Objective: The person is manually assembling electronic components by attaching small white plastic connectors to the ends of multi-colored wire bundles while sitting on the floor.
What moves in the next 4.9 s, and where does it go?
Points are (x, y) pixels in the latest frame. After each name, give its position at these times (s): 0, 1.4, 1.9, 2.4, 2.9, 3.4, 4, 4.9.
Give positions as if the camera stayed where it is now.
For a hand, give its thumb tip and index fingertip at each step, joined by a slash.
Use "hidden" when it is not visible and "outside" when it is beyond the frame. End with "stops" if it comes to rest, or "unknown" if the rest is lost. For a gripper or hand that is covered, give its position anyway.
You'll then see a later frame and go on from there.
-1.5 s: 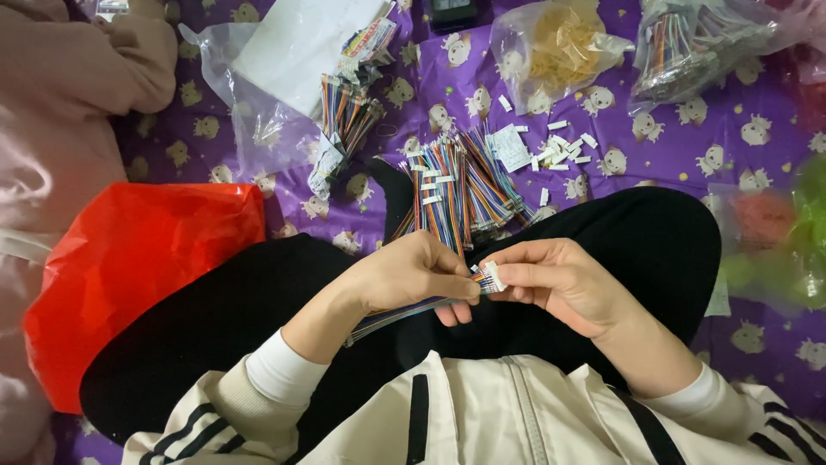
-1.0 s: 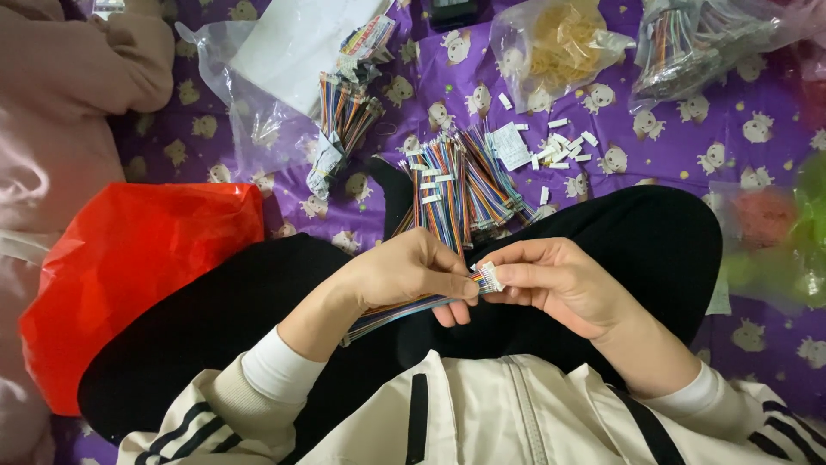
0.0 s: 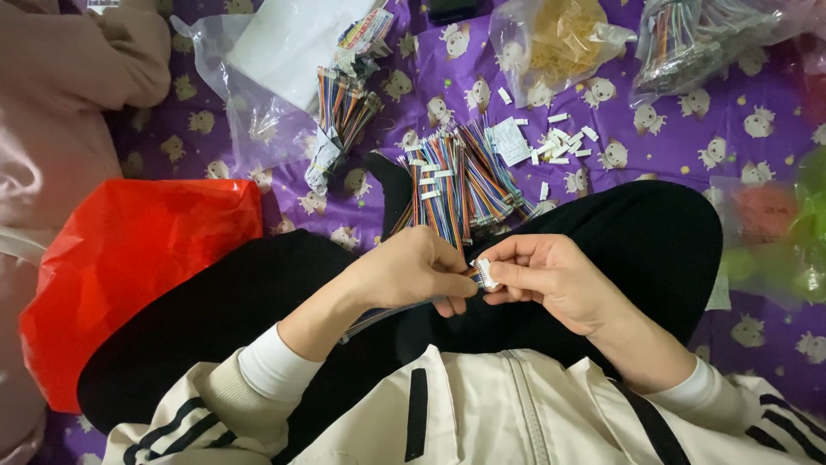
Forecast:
multicolored ribbon cable: (400, 307) (439, 296) (452, 267) (446, 264) (427, 263) (420, 256) (432, 264) (419, 264)
small white plastic connector: (487, 273) (476, 270) (482, 261) (487, 256) (489, 245) stops
left hand: (468, 288)/(467, 295) (456, 279)/(454, 300) (451, 281)/(455, 282) (458, 272)/(461, 269) (472, 267)/(464, 263) (477, 256)/(472, 251) (457, 271)/(459, 271) (459, 261)/(459, 266)
right hand: (490, 268)/(480, 261) (475, 272)/(471, 272) (481, 263)/(474, 257) (487, 249)/(480, 250) (493, 240)/(479, 241) (496, 243)/(484, 246) (487, 241)/(477, 241) (490, 242)/(482, 239)

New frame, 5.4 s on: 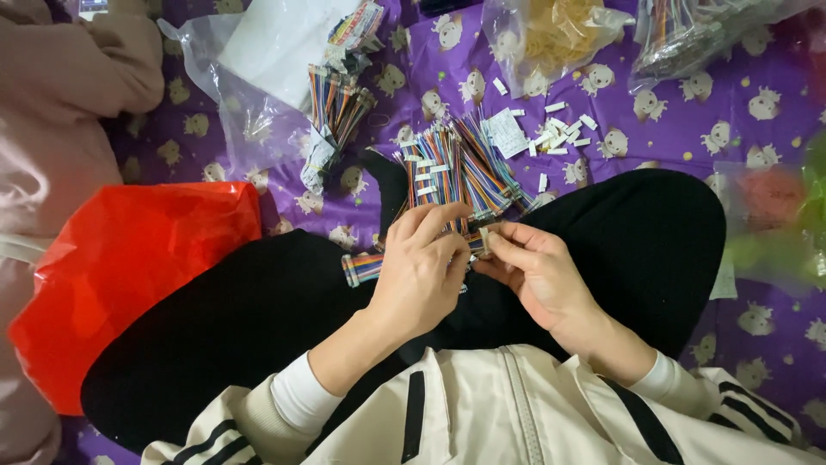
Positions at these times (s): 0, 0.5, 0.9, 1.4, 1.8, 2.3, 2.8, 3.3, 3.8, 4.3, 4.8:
multicolored ribbon cable: (416, 257) (423, 243) (415, 247) (422, 213) hidden hidden hidden hidden hidden hidden hidden
small white plastic connector: (485, 239) (491, 232) (487, 235) (411, 165) hidden hidden hidden hidden hidden hidden hidden
bunch of ribbon cables with white connectors: (430, 183) (430, 183) (430, 183) (430, 183) (430, 183) (430, 183) (430, 183) (440, 194) (396, 190) (356, 135) (365, 167)
handful of white plastic connectors: (558, 134) (558, 134) (558, 134) (551, 120) (547, 111) (543, 102) (567, 90) (527, 193) (500, 217) (489, 223) (511, 220)
left hand: (466, 251)/(463, 256) (467, 249)/(463, 252) (470, 247)/(468, 249) (438, 234)/(428, 203) (435, 223)/(420, 193) (436, 223)/(426, 200) (446, 217)/(434, 198) (442, 246)/(413, 182) (415, 216)/(398, 209) (367, 183)/(349, 168) (379, 187)/(361, 173)
right hand: (491, 235)/(481, 232) (497, 228)/(489, 225) (492, 230)/(485, 225) (546, 148)/(546, 130) (535, 93)/(572, 87) (501, 94)/(502, 75) (574, 39)/(565, 58) (492, 190)/(501, 196) (473, 219)/(479, 221) (458, 226)/(472, 239) (478, 210)/(480, 225)

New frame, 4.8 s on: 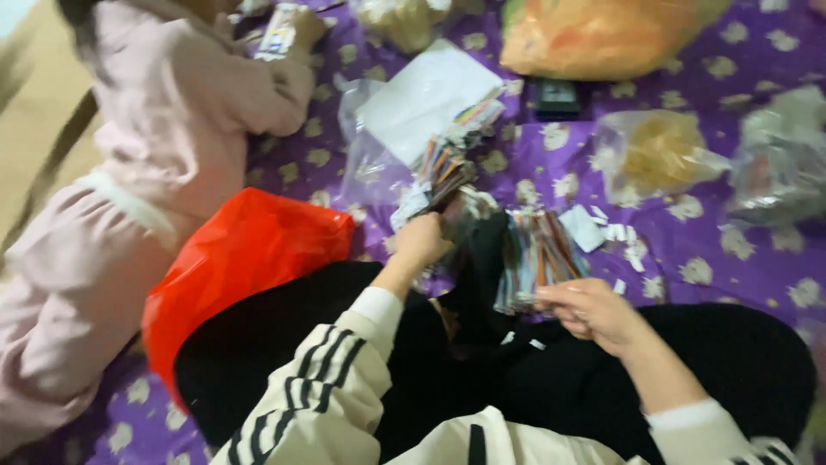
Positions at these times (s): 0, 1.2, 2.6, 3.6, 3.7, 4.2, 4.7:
handful of white plastic connectors: (578, 310) (579, 337) (619, 329) (609, 328) (609, 327) (604, 333) (603, 336)
multicolored ribbon cable: hidden (520, 269) (517, 324) (514, 347) stops
left hand: (452, 245)/(439, 228) (521, 222)/(532, 227) (566, 283)/(570, 284) (566, 313)/(567, 323) (564, 314)/(566, 324) (561, 319)/(561, 330) (560, 317)/(562, 330)
right hand: (543, 292)/(540, 307) (530, 332)/(541, 349) (576, 297)/(573, 324) (564, 279)/(565, 305) (563, 280)/(563, 304) (559, 287)/(562, 310) (549, 283)/(547, 305)

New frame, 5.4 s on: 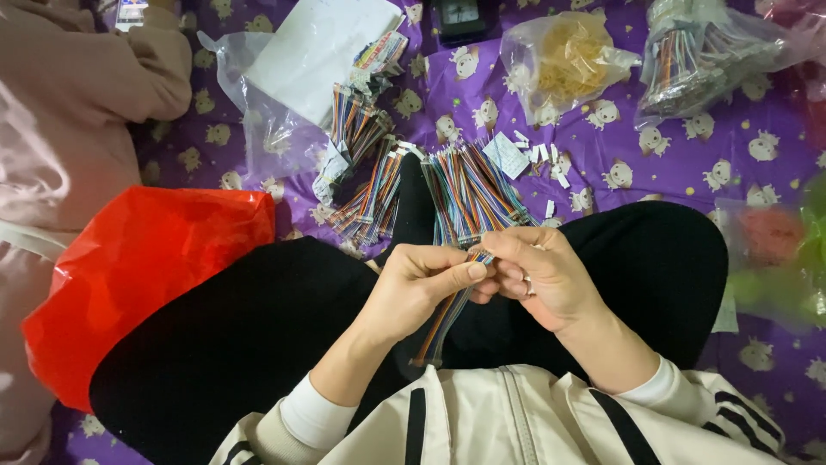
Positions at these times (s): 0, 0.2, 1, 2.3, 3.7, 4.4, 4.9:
handful of white plastic connectors: (529, 283) (528, 283) (528, 285) (507, 280) (508, 284) (513, 309) (540, 303)
multicolored ribbon cable: (449, 307) (452, 307) (454, 308) (428, 301) (452, 305) (446, 303) (416, 308)
small white plastic connector: hidden hidden hidden (480, 253) (490, 259) (489, 274) (493, 275)
left hand: (488, 269)/(494, 275) (483, 268)/(491, 272) (484, 271)/(490, 274) (465, 261)/(476, 265) (484, 283)/(493, 281) (480, 287)/(489, 288) (469, 291)/(470, 297)
right hand: (492, 231)/(494, 260) (496, 232)/(488, 253) (491, 237)/(487, 253) (493, 258)/(459, 231) (493, 239)/(478, 238) (489, 269)/(470, 261) (504, 271)/(484, 264)

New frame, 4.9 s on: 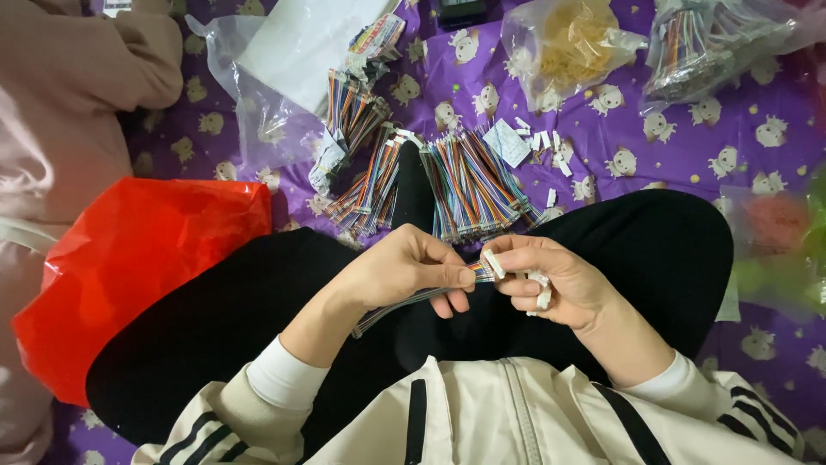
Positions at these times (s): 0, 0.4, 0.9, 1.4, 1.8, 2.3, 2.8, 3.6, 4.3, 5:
handful of white plastic connectors: (541, 291) (540, 289) (543, 288) (539, 295) (533, 270) (533, 268) (522, 271) (515, 270) (519, 268) (517, 260)
multicolored ribbon cable: (416, 297) (413, 298) (412, 295) (411, 295) (407, 299) (408, 302) (403, 311) (442, 288) (446, 267) (426, 250)
small white plastic connector: (493, 264) (489, 265) (489, 261) (487, 261) (484, 265) (485, 272) (476, 266) (476, 264) (478, 260) (462, 239)
left hand: (469, 279)/(471, 285) (468, 277)/(470, 284) (469, 272)/(471, 282) (467, 271)/(467, 283) (464, 274)/(467, 286) (463, 278)/(469, 289) (461, 280)/(470, 293) (463, 272)/(462, 293) (461, 276)/(458, 290) (439, 252)/(438, 255)
right hand: (504, 259)/(484, 252) (504, 260)/(485, 253) (502, 259)/(485, 250) (498, 261)/(482, 250) (494, 267)/(482, 254) (496, 274)/(488, 262) (484, 276)/(482, 267) (477, 271)/(476, 263) (480, 267)/(481, 260) (480, 242)/(482, 248)

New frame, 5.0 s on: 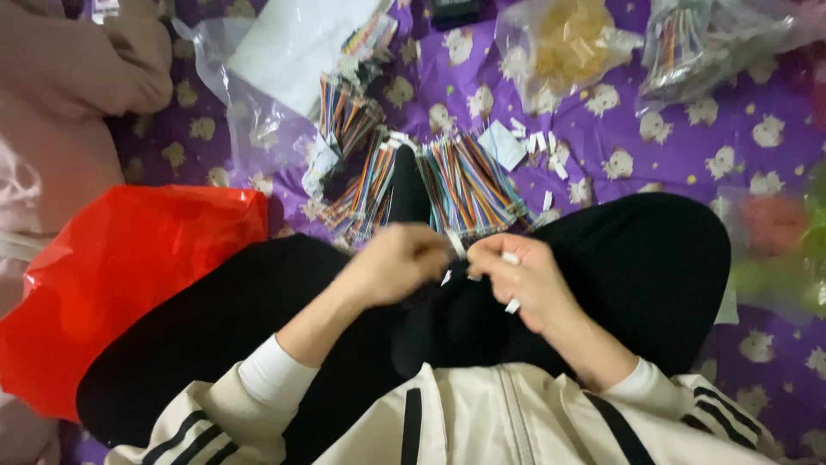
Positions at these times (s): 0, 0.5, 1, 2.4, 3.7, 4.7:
handful of white plastic connectors: (511, 265) (482, 253) (518, 257) (497, 262) (507, 247) (520, 287)
multicolored ribbon cable: (419, 256) (374, 193) hidden hidden hidden hidden
small white plastic connector: (456, 244) (378, 148) hidden hidden hidden hidden
ribbon cable with white connector: hidden (445, 204) (454, 175) (373, 193) stops
multicolored ribbon cable: hidden hidden hidden hidden (448, 199) (488, 217)
left hand: (432, 259)/(431, 261) (441, 230)/(434, 237) (476, 224)/(472, 240) (452, 227)/(446, 250) (463, 216)/(472, 214) (497, 235)/(502, 250)
right hand: (473, 248)/(476, 253) (447, 246)/(463, 241) (478, 239)/(485, 262) (458, 236)/(471, 261) (477, 217)/(481, 235) (495, 251)/(493, 281)

